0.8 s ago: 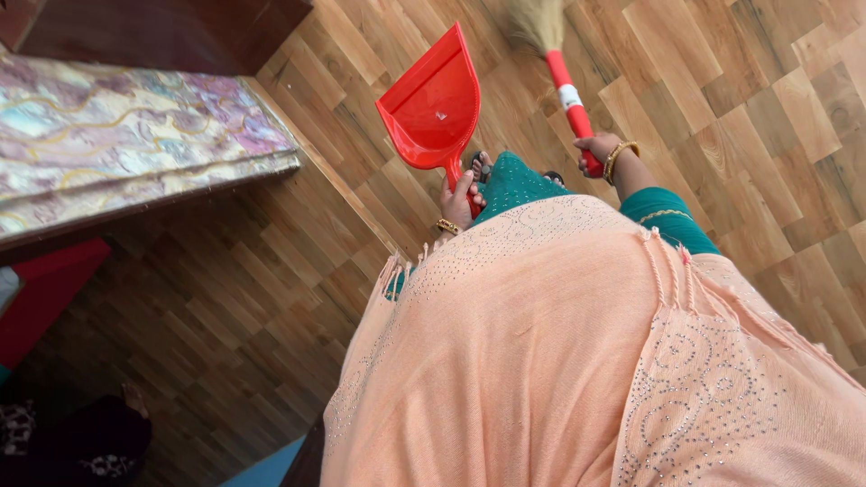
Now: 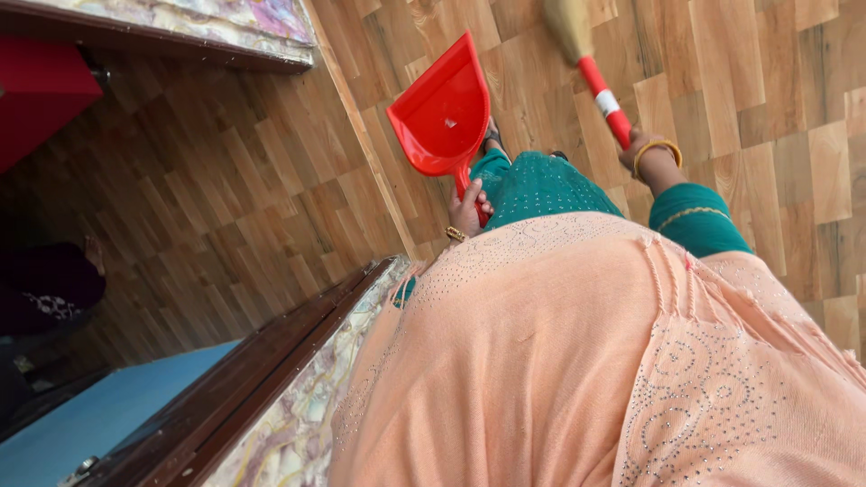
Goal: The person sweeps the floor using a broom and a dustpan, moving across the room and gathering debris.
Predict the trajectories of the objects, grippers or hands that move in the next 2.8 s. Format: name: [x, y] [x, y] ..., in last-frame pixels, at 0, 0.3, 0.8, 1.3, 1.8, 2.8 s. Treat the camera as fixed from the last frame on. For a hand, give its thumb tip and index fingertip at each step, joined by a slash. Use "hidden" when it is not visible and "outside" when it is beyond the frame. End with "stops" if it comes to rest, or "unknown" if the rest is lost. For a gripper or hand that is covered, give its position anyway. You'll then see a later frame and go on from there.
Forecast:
red plastic dustpan: [444, 114] [431, 137] [443, 128] [468, 128] [485, 159] [541, 247]
grass broom with red handle: [587, 65] [565, 104] [582, 78] [678, 208] [616, 276] [654, 391]
left hand: [477, 182]/[470, 172] [471, 198]/[465, 188] [471, 196]/[465, 184] [471, 202]/[471, 189] [471, 227]/[468, 223] [517, 304]/[514, 295]
right hand: [627, 153]/[631, 137] [656, 156]/[649, 141] [613, 166]/[619, 151] [617, 247]/[626, 255] [572, 338]/[582, 336] [584, 411]/[599, 408]

